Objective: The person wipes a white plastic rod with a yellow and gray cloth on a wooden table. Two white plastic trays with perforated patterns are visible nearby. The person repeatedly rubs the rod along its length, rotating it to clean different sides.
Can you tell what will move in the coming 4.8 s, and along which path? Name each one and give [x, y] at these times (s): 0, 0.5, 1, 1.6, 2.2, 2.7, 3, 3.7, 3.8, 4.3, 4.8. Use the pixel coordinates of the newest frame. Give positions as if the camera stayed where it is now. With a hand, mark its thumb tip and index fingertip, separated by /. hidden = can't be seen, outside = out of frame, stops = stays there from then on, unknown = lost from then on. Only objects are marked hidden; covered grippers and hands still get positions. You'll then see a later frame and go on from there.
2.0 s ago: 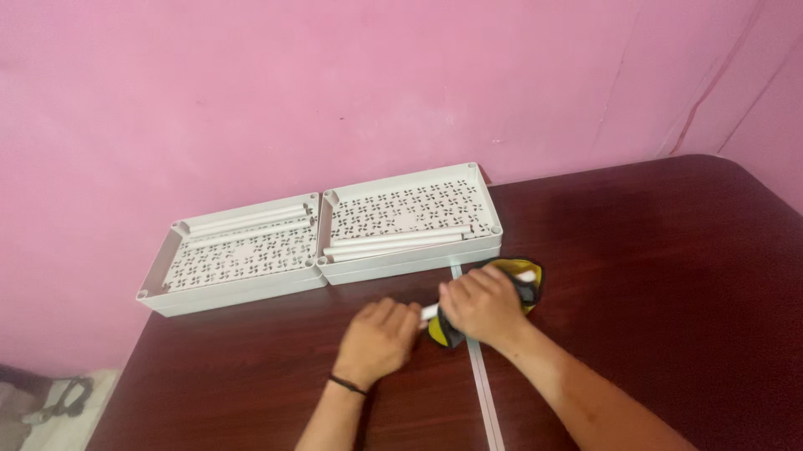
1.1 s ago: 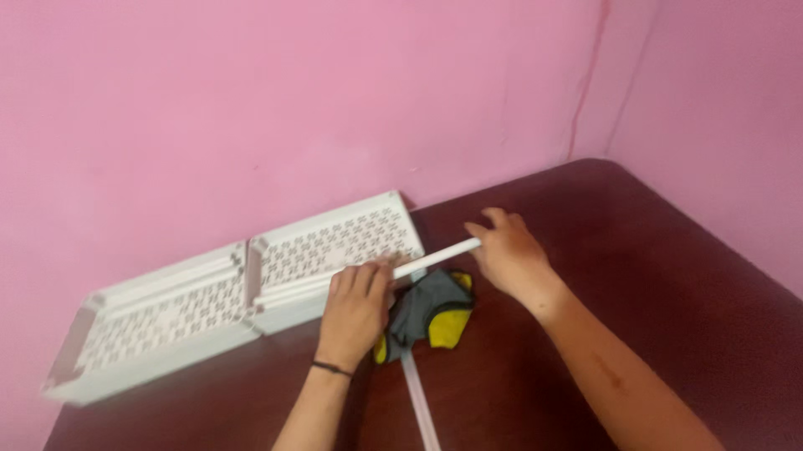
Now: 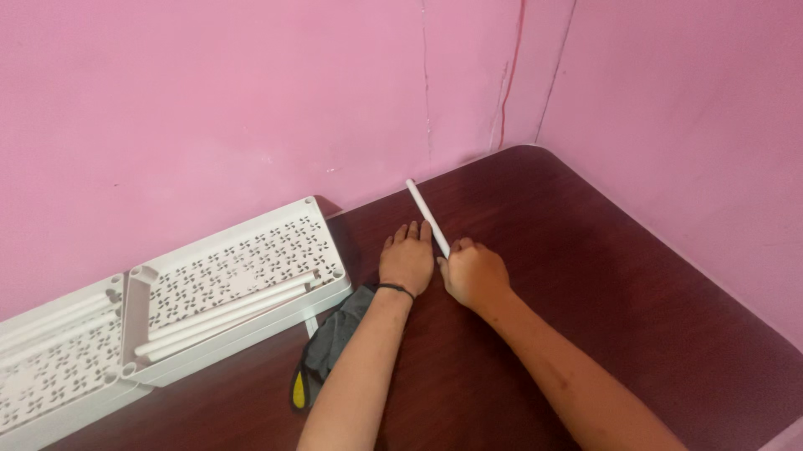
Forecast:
white plastic rod: [433, 225] [412, 243] [344, 289] stops
white plastic rod: [226, 322] [226, 322] [247, 312] [209, 336] [255, 389] [266, 359] [263, 391] [298, 397] [303, 401] [289, 404] [293, 412]
yellow and gray cloth: [333, 345] [333, 345] [333, 345] [333, 345] [297, 389] [263, 425] [302, 400] [338, 390] [341, 398] [353, 389] [355, 390]
left hand: [425, 248]/[423, 221] [325, 279]/[307, 257] [178, 340]/[181, 337] [176, 379]/[155, 368] [239, 422]/[227, 425] [239, 438]/[238, 408] [240, 429]/[228, 434] [263, 434]/[244, 448] [259, 440]/[247, 448] [247, 439]/[248, 421] [253, 440]/[249, 418]
right hand: [440, 261]/[456, 257] [422, 265]/[449, 254] [284, 291]/[303, 297] [256, 293]/[278, 268] [294, 359]/[263, 345] [308, 359]/[287, 343] [289, 386]/[270, 367] [251, 412]/[278, 407] [248, 419]/[277, 419] [269, 391]/[296, 400] [268, 390]/[293, 399]

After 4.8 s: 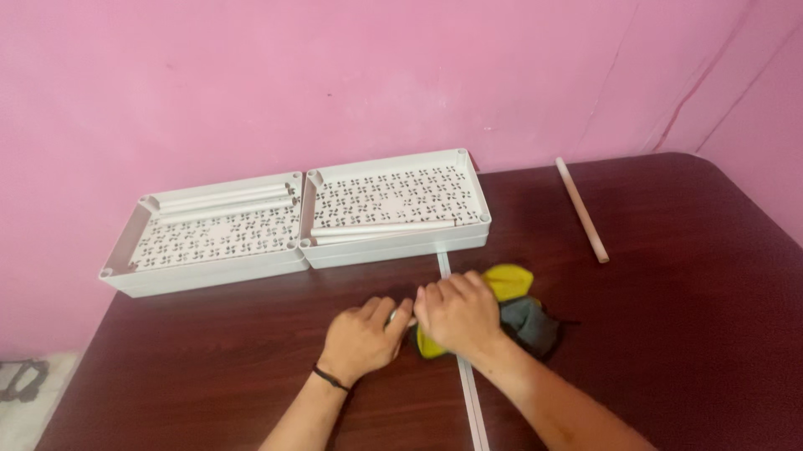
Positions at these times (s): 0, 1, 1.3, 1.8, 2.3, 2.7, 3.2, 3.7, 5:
white plastic rod: [439, 308] [426, 302] [422, 291] [422, 292] [423, 295] [423, 304] [422, 302] [430, 301] [416, 281]
yellow and gray cloth: [498, 311] [497, 299] [501, 292] [505, 290] [500, 295] [496, 300] [498, 299] [505, 297] [488, 296]
left hand: [403, 318]/[403, 300] [411, 312]/[403, 299] [393, 300]/[381, 285] [392, 306]/[381, 298] [396, 304]/[389, 295] [414, 327]/[403, 299] [405, 313]/[392, 298] [407, 320]/[412, 297] [386, 292]/[376, 305]
right hand: [427, 283]/[441, 298] [436, 282]/[449, 292] [443, 272]/[458, 284] [445, 270]/[461, 282] [445, 273]/[461, 285] [434, 284]/[448, 296] [436, 280]/[450, 289] [446, 276]/[459, 298] [415, 300]/[398, 284]

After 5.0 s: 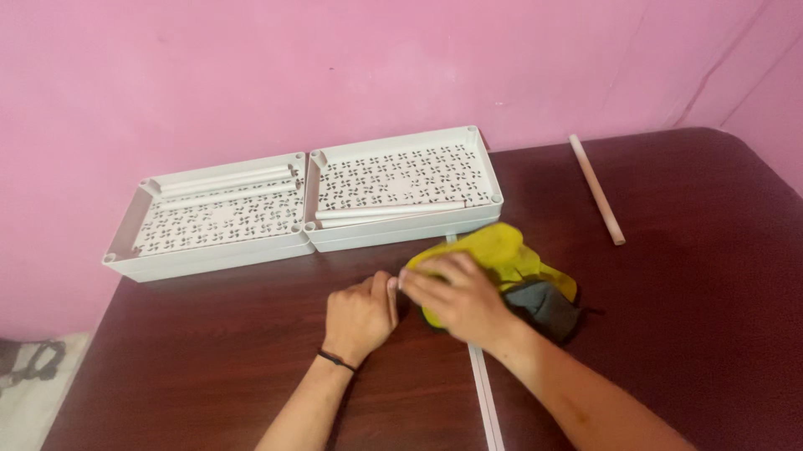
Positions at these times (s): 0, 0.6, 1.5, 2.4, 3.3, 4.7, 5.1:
white plastic rod: [424, 267] [427, 247] [427, 252] [427, 252] [434, 255] [429, 258] [437, 262]
right hand: [423, 286]/[406, 269] [435, 277]/[419, 248] [429, 279]/[415, 257] [425, 285]/[409, 267] [418, 285]/[413, 271] [416, 287]/[413, 272] [417, 288]/[415, 277]

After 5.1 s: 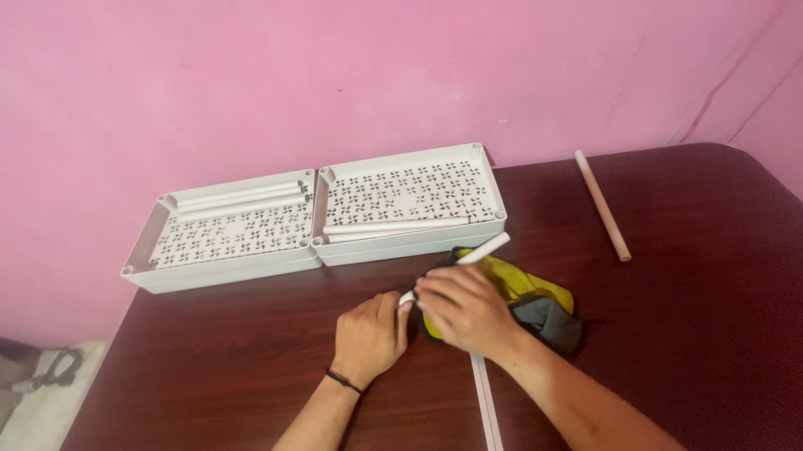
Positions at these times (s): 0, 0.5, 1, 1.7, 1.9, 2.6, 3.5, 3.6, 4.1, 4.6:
right hand: [418, 304]/[416, 293] [433, 294]/[421, 282] [445, 280]/[434, 264] [433, 289]/[422, 276] [436, 285]/[429, 271] [433, 281]/[423, 271] [436, 281]/[428, 269] [446, 276]/[435, 260] [439, 281]/[430, 270] [420, 306]/[413, 296]

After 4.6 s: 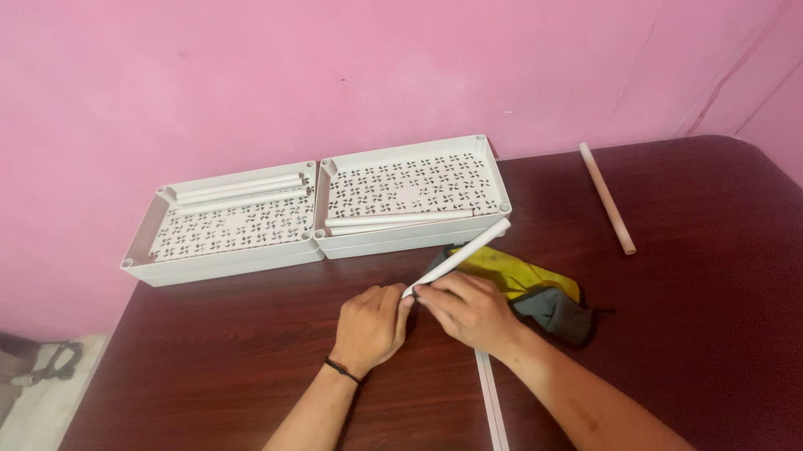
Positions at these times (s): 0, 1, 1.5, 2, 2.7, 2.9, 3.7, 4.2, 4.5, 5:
right hand: [427, 298]/[420, 288] [423, 294]/[415, 283] [418, 296]/[411, 285] [421, 292]/[412, 277] [423, 286]/[409, 278] [459, 251]/[454, 234] [428, 287]/[417, 274] [430, 276]/[424, 264] [418, 291]/[414, 280] [429, 284]/[419, 272]

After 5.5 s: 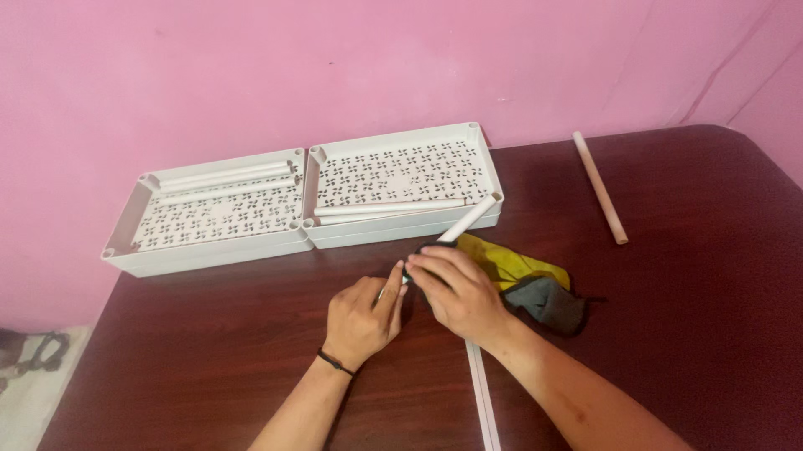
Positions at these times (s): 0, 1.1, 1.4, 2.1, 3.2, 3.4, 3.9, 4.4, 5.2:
white plastic rod: [433, 249] [432, 255] [434, 256] [432, 261] [429, 256] [429, 258] [432, 256] [436, 261] [462, 278]
yellow and gray cloth: [504, 281] [502, 282] [503, 284] [504, 284] [508, 284] [504, 285] [507, 282] [508, 283] [535, 288]
left hand: [403, 285]/[404, 261] [403, 285]/[399, 268] [403, 286]/[401, 267] [401, 286]/[401, 268] [400, 285]/[395, 270] [402, 286]/[396, 272] [403, 287]/[397, 271] [404, 289]/[398, 273] [423, 301]/[406, 299]
right hand: [421, 278]/[412, 263] [435, 257]/[436, 242] [415, 279]/[411, 268] [428, 270]/[426, 260] [421, 285]/[413, 276] [440, 259]/[436, 250] [454, 242]/[451, 238] [465, 242]/[458, 234] [422, 288]/[427, 283]

